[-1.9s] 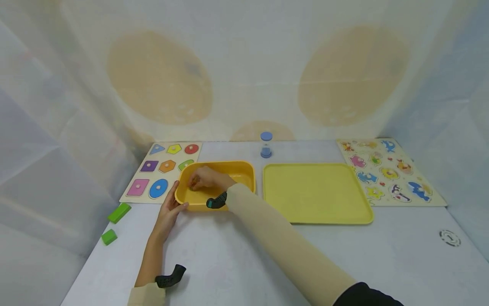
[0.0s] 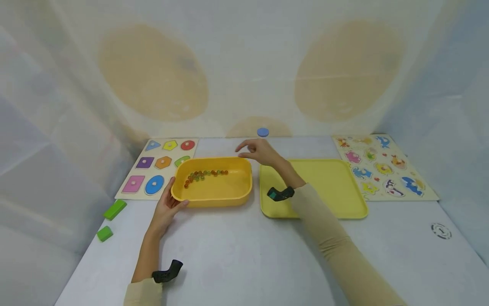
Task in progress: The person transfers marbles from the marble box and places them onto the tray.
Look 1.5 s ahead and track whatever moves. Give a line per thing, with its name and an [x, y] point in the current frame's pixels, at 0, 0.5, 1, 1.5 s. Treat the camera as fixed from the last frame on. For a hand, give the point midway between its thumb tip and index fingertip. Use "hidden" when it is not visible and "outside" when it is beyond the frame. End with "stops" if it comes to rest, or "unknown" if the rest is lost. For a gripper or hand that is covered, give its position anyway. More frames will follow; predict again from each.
right hand: [238, 155] [183, 182] [185, 189] [235, 162]

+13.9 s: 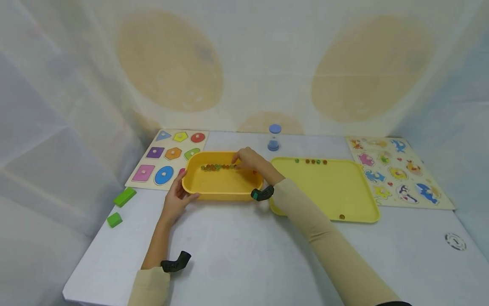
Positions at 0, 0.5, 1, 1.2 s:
amber glass marble: hidden [235, 166] [235, 164] [260, 163]
right hand: [234, 166] [235, 168] [237, 164] [261, 163]

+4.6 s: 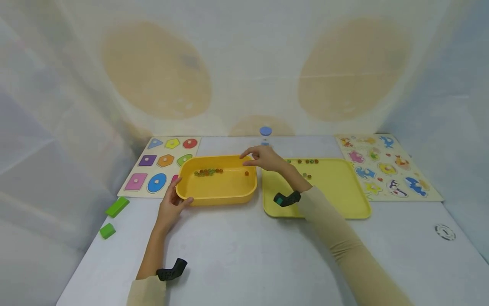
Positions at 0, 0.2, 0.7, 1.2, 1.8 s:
orange-red glass marble: [221, 171] [221, 171] [221, 171] [239, 164] hidden
right hand: [244, 162] [225, 164] [222, 173] [240, 165] [294, 171]

